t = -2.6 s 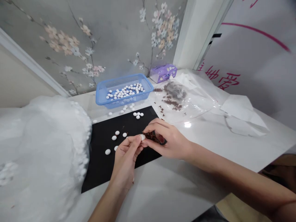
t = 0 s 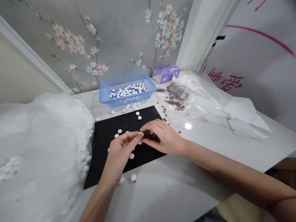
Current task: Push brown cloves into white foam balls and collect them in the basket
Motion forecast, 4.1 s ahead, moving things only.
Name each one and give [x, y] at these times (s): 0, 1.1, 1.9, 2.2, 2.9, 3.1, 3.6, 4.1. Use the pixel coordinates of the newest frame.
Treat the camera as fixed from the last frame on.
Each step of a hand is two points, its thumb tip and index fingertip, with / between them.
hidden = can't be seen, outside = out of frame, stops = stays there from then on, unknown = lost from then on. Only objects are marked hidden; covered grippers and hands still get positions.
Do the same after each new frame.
left hand: [140, 135]/[140, 133] [138, 133]/[138, 132] [147, 137]/[146, 135] [146, 137]/[145, 135] [144, 137]/[144, 136] [144, 137]/[144, 136] [143, 138]/[143, 136] [139, 138]/[139, 135]
right hand: [144, 139]/[143, 136] [149, 129]/[146, 129] [151, 132]/[153, 131] [151, 133]/[153, 135] [149, 142]/[157, 139] [148, 140]/[158, 139] [148, 140]/[160, 138] [146, 141]/[145, 138]

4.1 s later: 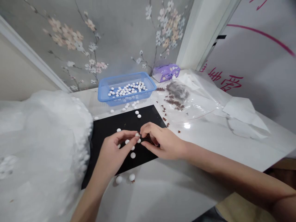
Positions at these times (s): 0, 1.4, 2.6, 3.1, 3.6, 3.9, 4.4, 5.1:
white foam ball: [139, 116] [127, 131] [136, 134] [144, 137] [144, 138] [143, 137] [142, 137] [130, 137]
left hand: [138, 137]/[138, 134] [131, 132]/[128, 129] [137, 135]/[136, 132] [143, 136]/[144, 135] [143, 136]/[144, 136] [142, 134]/[142, 135] [141, 134]/[141, 134] [131, 133]/[128, 132]
right hand: [146, 141]/[144, 138] [147, 140]/[142, 143] [150, 132]/[154, 128] [152, 135]/[155, 133] [150, 137]/[157, 136] [145, 144]/[158, 138] [146, 141]/[160, 138] [141, 130]/[146, 126]

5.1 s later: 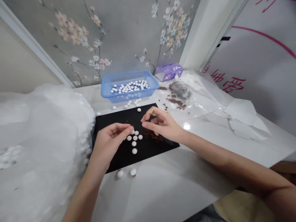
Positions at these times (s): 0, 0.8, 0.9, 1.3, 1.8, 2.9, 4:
white foam ball: [139, 110] [136, 119] [134, 126] [137, 131] [132, 127] [138, 129] [143, 132]
left hand: [133, 128]/[131, 127] [127, 130]/[127, 129] [130, 127]/[131, 126] [139, 130]/[136, 128] [132, 127]/[134, 127] [137, 129]/[140, 129] [142, 131]/[145, 131]
right hand: [144, 126]/[149, 122] [139, 120]/[133, 113] [138, 128]/[133, 118] [142, 135]/[139, 126] [147, 137]/[147, 139] [148, 124]/[146, 124] [147, 127]/[145, 129]

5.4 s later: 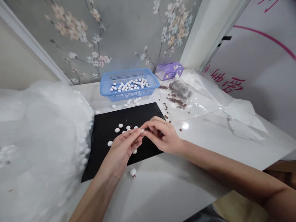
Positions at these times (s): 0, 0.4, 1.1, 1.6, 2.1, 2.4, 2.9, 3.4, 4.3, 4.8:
white foam ball: [142, 131] [139, 129] [121, 131] hidden hidden hidden hidden hidden hidden hidden
white foam ball: hidden hidden [138, 104] [134, 125] [125, 123] [127, 124] [134, 126] stops
brown clove: hidden hidden hidden hidden hidden [138, 125] [133, 120] [133, 123] hidden hidden
left hand: [141, 129]/[142, 130] [139, 128]/[140, 127] [121, 133]/[120, 134] [136, 127]/[136, 125] [127, 125]/[127, 122] [128, 124]/[128, 123] [133, 126]/[135, 126] [132, 125]/[135, 126] [131, 125]/[132, 126] [132, 125]/[132, 127]
right hand: [145, 133]/[141, 130] [142, 132]/[139, 129] [136, 105]/[136, 105] [137, 129]/[134, 124] [144, 126]/[142, 127] [140, 124]/[140, 125] [136, 120]/[135, 122] [136, 122]/[135, 124] [133, 129]/[132, 124] [133, 129]/[131, 126]

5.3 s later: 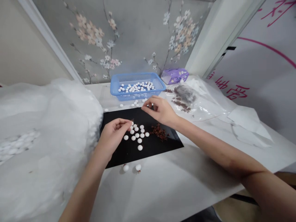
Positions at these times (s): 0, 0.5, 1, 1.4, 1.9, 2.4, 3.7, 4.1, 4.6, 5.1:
white foam ball: hidden [135, 106] [159, 116] [166, 114] [165, 117] [166, 113] [173, 116] [180, 124] [194, 139] [212, 159]
left hand: [134, 123]/[133, 125] [133, 132]/[129, 136] [135, 132]/[130, 136] [134, 131]/[128, 135] [134, 131]/[128, 135] [135, 132]/[129, 135] [135, 131]/[129, 136] [135, 131]/[129, 136] [135, 131]/[129, 136] [137, 128]/[132, 125]
right hand: [143, 109]/[144, 110] [135, 107]/[137, 107] [154, 119]/[162, 118] [161, 117]/[171, 117] [160, 121]/[169, 120] [162, 118]/[167, 114] [174, 118]/[171, 120] [188, 126]/[178, 126] [189, 125]/[177, 126] [175, 121]/[174, 124]

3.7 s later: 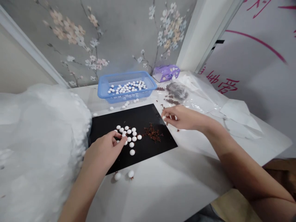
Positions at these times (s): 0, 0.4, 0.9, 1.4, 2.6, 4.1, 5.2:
white foam ball: [164, 118] [173, 124] [187, 139] [206, 159] hidden hidden [166, 141]
brown clove: hidden hidden hidden [164, 122] [203, 85] [157, 156] [166, 135]
left hand: [126, 137]/[120, 142] [126, 137]/[120, 142] [126, 137]/[120, 142] [127, 133]/[122, 131] [185, 132]/[182, 126] [133, 134]/[130, 135] [164, 138]/[163, 136]
right hand: [166, 119]/[163, 121] [181, 126]/[171, 126] [182, 125]/[170, 127] [168, 122]/[167, 125] [204, 87]/[203, 90] [164, 158]/[158, 159] [169, 136]/[168, 135]

